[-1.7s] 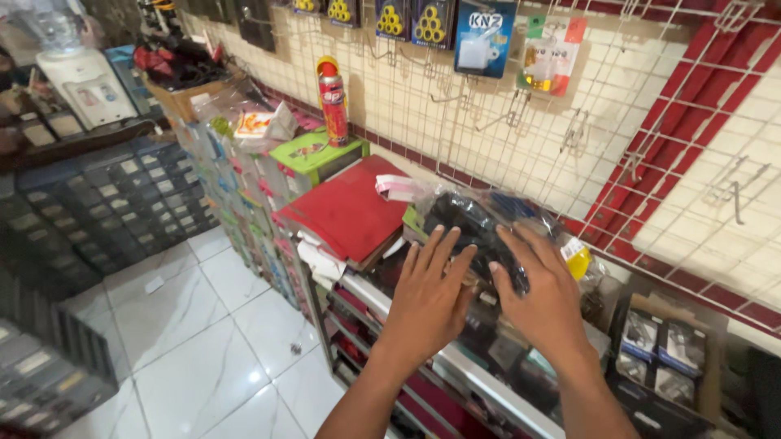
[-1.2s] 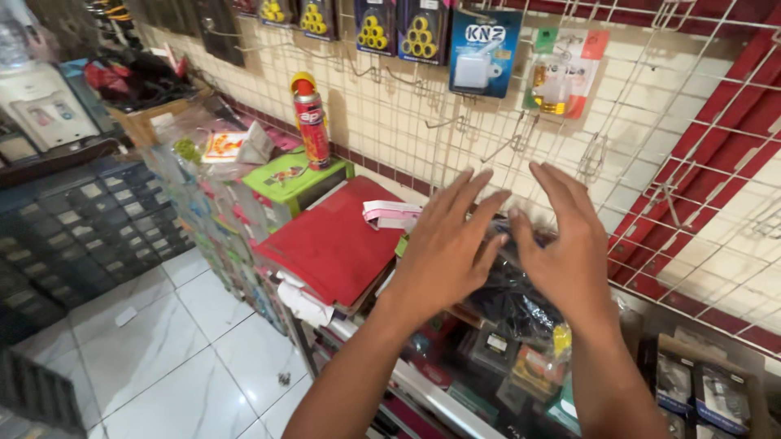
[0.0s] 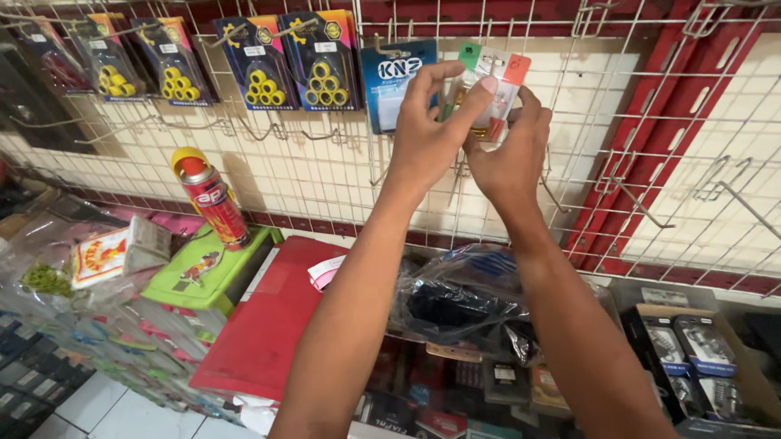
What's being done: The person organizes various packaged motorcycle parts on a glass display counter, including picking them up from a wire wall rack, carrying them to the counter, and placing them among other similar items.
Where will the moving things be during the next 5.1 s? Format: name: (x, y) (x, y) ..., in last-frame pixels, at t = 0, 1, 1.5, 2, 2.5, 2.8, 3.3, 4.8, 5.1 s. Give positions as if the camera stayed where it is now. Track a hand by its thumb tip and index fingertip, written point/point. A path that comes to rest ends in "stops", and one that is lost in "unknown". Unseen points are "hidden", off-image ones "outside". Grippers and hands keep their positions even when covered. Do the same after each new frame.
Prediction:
green, white and red Brembo blister pack with gold part: (487, 93) (486, 127) (484, 142) (444, 254) (419, 346) (400, 409) outside outside hidden
left hand: (485, 91)/(463, 71) (492, 79)/(493, 94) (458, 126)/(466, 109) (448, 282)/(441, 249) (444, 377)/(425, 342) outside/(402, 405) outside unknown
right hand: (467, 136)/(524, 86) (485, 167)/(507, 130) (485, 182)/(504, 147) (464, 297)/(464, 247) (451, 381)/(437, 332) outside/(416, 390) outside outside unknown

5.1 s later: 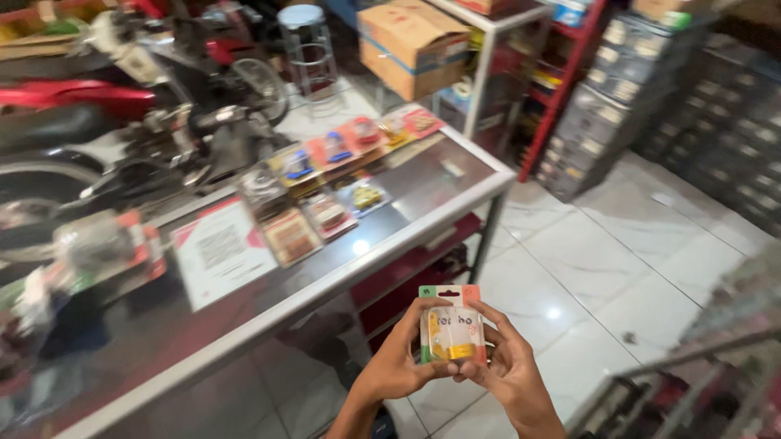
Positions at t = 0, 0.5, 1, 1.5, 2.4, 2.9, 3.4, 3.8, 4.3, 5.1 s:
green, white and red Brembo blister pack with gold part: (451, 327) (258, 404) outside outside outside outside outside outside outside outside
left hand: (459, 371)/(449, 306) outside/(238, 372) outside outside outside outside outside outside outside outside
right hand: (460, 361)/(467, 303) (277, 433)/(281, 368) outside outside outside outside outside outside outside outside

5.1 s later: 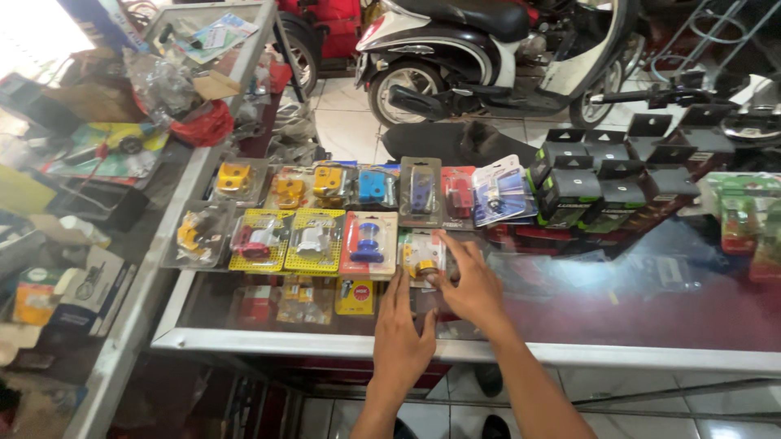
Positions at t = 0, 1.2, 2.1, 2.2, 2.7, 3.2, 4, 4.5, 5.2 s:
left hand: (433, 313)/(404, 269) outside outside outside outside outside unknown
right hand: (430, 280)/(441, 232) outside outside outside outside outside unknown

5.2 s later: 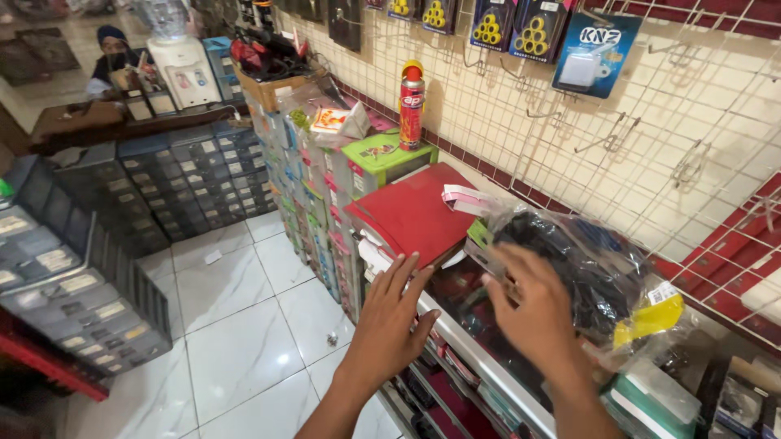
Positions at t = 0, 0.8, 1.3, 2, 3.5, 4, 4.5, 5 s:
blue KNZ blister pack: (594, 55) (594, 55) (594, 55) (603, 55) (592, 58) (595, 56) (550, 104) (494, 186)
left hand: (434, 316)/(428, 268) (528, 130)/(535, 94) outside outside/(583, 2) outside outside (516, 82)/(526, 79) (477, 160)/(479, 150)
right hand: (489, 278)/(494, 248) (571, 95)/(595, 67) (581, 74)/(641, 41) (575, 64)/(617, 50) (572, 47)/(589, 31) (571, 45)/(589, 30) (541, 85)/(552, 74) (487, 166)/(500, 156)

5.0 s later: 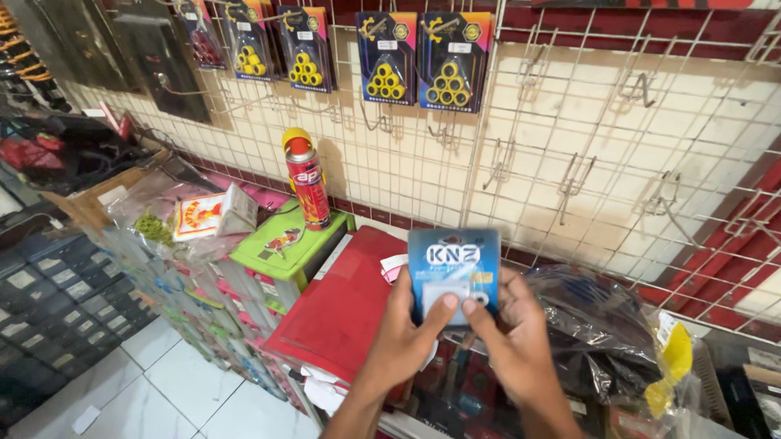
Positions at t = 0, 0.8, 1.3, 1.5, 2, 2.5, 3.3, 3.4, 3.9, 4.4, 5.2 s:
blue KNZ blister pack: (454, 278) (429, 366) (417, 426) outside outside outside outside outside hidden hidden hidden
left hand: (451, 299)/(441, 272) (423, 377)/(412, 347) (377, 424)/outside outside outside outside outside outside unknown
right hand: (466, 302)/(473, 274) (441, 381)/(442, 354) (440, 411)/(434, 391) (426, 425)/(413, 406) outside outside outside outside unknown

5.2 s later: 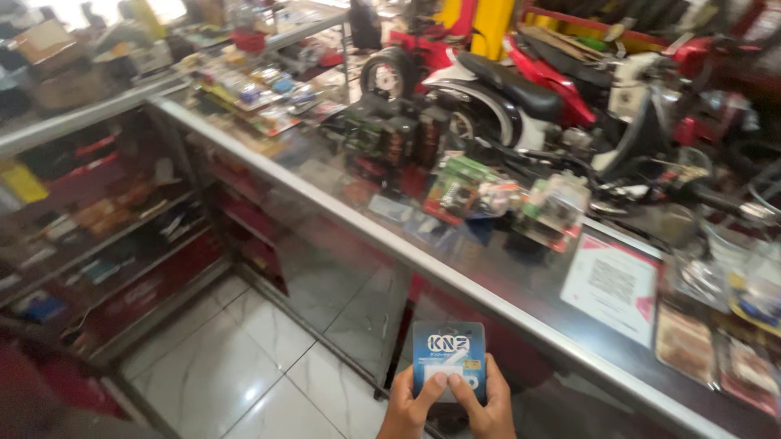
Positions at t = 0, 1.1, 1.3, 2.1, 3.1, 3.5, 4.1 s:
blue KNZ blister pack: (449, 366) (318, 234) (304, 229) (171, 203) (138, 169) (149, 134) (185, 90)
left hand: (440, 376)/(450, 366) (307, 237)/(308, 229) (295, 231)/(293, 222) (174, 223)/(147, 174) (119, 151)/(118, 148) (129, 113)/(129, 106) (168, 76)/(170, 64)
right hand: (456, 377)/(458, 360) (322, 240)/(327, 230) (309, 234)/(312, 225) (172, 212)/(184, 205) (156, 163)/(154, 171) (168, 135)/(169, 144) (204, 99)/(206, 100)

